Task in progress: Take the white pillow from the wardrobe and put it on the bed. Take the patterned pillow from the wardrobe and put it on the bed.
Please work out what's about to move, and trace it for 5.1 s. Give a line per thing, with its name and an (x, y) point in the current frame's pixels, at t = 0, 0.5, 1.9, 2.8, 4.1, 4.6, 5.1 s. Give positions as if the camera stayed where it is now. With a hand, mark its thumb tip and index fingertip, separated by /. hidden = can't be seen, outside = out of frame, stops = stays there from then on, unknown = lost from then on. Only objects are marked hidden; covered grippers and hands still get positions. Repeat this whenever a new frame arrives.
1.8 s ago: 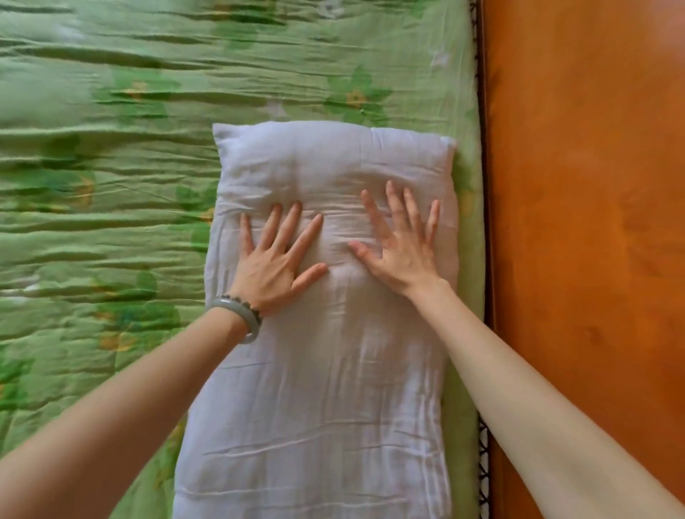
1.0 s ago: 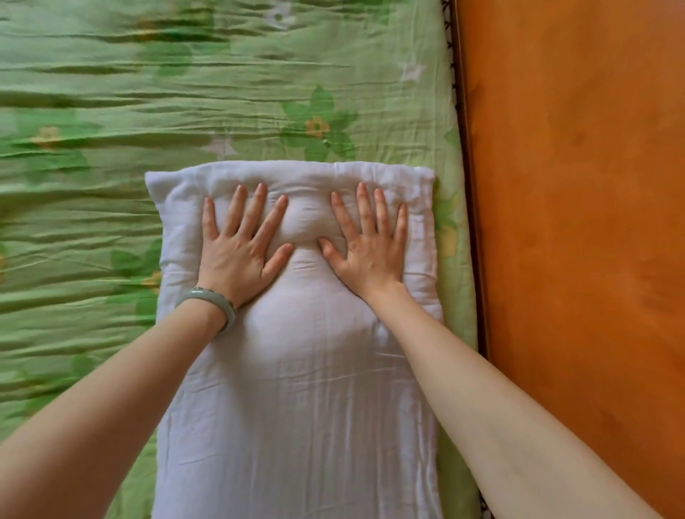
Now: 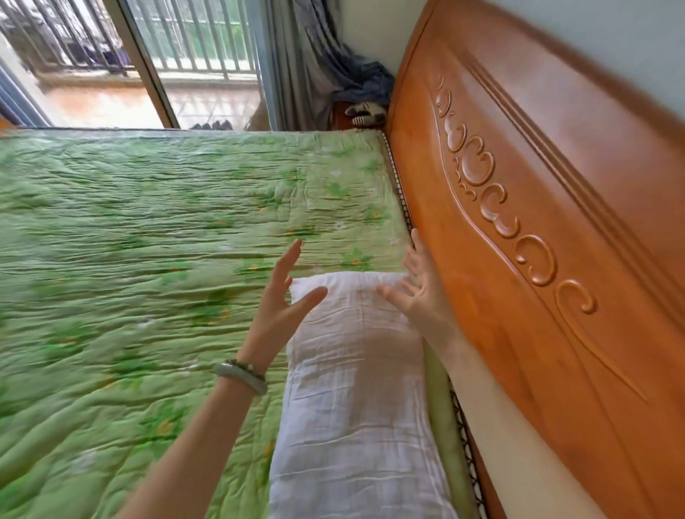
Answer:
left hand: (326, 289)/(301, 240) (293, 392)/(194, 310) unknown
right hand: (375, 285)/(412, 229) (378, 356)/(418, 263) unknown

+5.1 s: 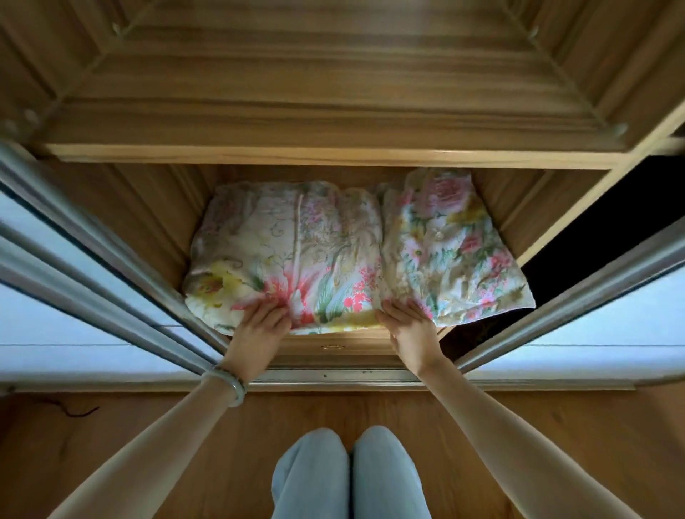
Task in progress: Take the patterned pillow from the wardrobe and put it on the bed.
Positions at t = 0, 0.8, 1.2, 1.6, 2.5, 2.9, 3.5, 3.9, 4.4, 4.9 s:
floral patterned pillow: (353, 255) (356, 313) (351, 336) (355, 350) (365, 459) (357, 518) outside outside (351, 495) (380, 506)
left hand: (275, 327)/(285, 324) (258, 432)/(288, 418) (232, 465)/(267, 454) (229, 497)/(267, 485) outside outside outside (451, 433)/(436, 411) (458, 403)/(419, 385) (469, 390)/(462, 366)
right hand: (399, 341)/(381, 319) (434, 417)/(409, 401) (418, 453)/(402, 441) (419, 472)/(405, 462) outside outside outside outside outside outside

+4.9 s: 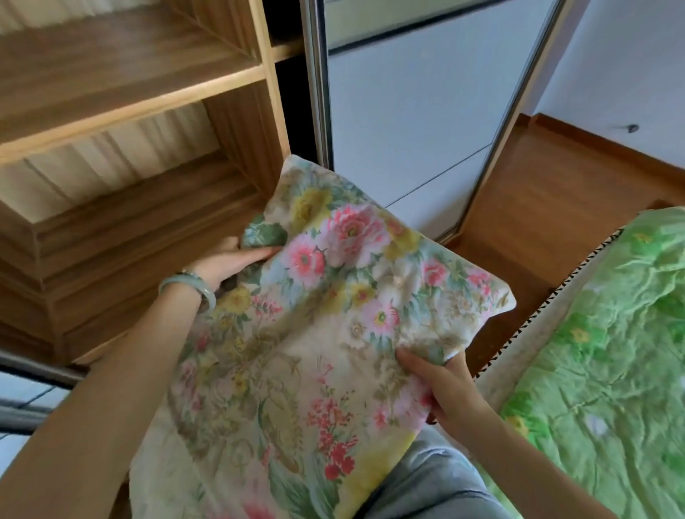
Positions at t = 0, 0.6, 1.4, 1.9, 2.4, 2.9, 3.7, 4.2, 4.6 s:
floral patterned pillow: (294, 380) (311, 294) (433, 31) outside outside outside outside outside outside
left hand: (276, 248)/(275, 244) (252, 163)/(250, 153) outside outside outside outside outside outside outside
right hand: (395, 359)/(413, 327) (402, 273)/(419, 247) (634, 4)/(664, 20) outside outside outside outside outside outside

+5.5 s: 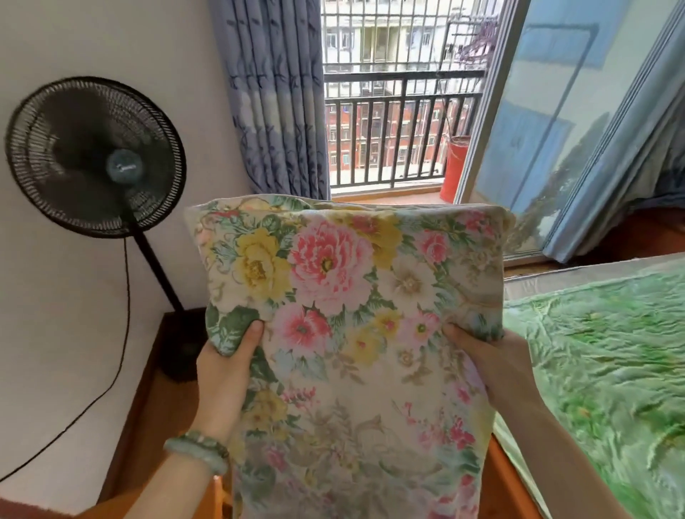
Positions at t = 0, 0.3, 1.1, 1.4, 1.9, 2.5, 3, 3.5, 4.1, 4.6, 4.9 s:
floral patterned pillow: (353, 391) (346, 275) (390, 170) (412, 158) (447, 141) (530, 141) (595, 143) (663, 137) outside outside outside
left hand: (259, 324)/(244, 318) (286, 221)/(275, 219) (357, 137)/(351, 137) (391, 128)/(388, 128) (438, 118)/(437, 121) (518, 123)/(517, 123) (586, 123)/(584, 126) (662, 118)/(659, 122) outside outside outside
right hand: (442, 331)/(452, 327) (417, 243)/(429, 251) (435, 153)/(442, 155) (456, 149)/(460, 154) (485, 144)/(486, 145) (565, 149)/(562, 153) (635, 146)/(634, 156) outside outside outside outside

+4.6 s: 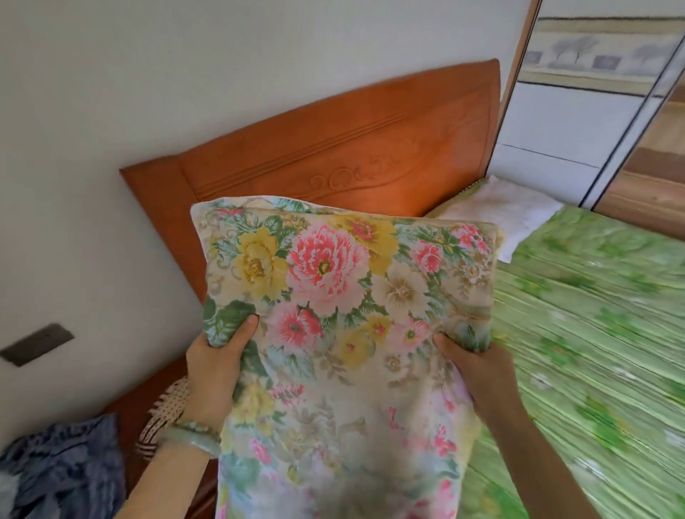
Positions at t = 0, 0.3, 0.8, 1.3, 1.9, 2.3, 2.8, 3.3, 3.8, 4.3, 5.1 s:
floral patterned pillow: (342, 385) (328, 338) (359, 290) (382, 276) (391, 282) (408, 287) (416, 298) (418, 297) (419, 298) (419, 299) (411, 306)
left hand: (253, 318)/(245, 319) (276, 261)/(268, 261) (325, 226)/(318, 224) (356, 221)/(349, 220) (377, 232)/(375, 233) (399, 244)/(395, 249) (404, 249)/(400, 255) (410, 242)/(404, 247) (410, 242)/(409, 239) (436, 253)/(435, 255) (387, 257)/(381, 264)
right hand: (433, 340)/(440, 345) (419, 315)/(427, 326) (436, 284)/(444, 299) (448, 277)/(451, 290) (447, 274)/(452, 284) (459, 288)/(466, 295) (486, 288)/(482, 296) (495, 283)/(495, 290) (502, 290)/(505, 289) (467, 273)/(469, 277) (483, 307)/(479, 315)

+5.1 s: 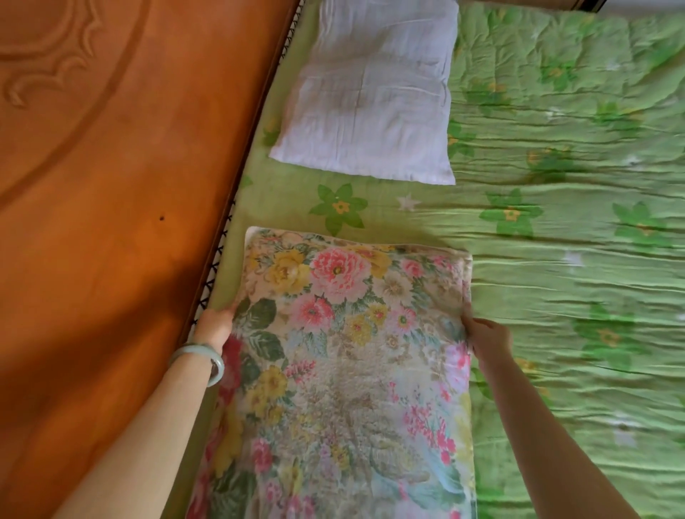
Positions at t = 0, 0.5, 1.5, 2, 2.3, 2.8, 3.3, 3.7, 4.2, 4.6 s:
floral patterned pillow: (345, 396) (344, 419) (336, 464) (329, 470) (325, 469) (324, 474) (324, 484) (327, 509) stops
left hand: (232, 301)/(229, 313) (225, 354)/(234, 363) (177, 480)/(178, 508) outside outside outside outside outside outside outside
right hand: (462, 312)/(460, 328) (463, 374)/(461, 391) (483, 513)/outside outside outside outside outside outside outside outside

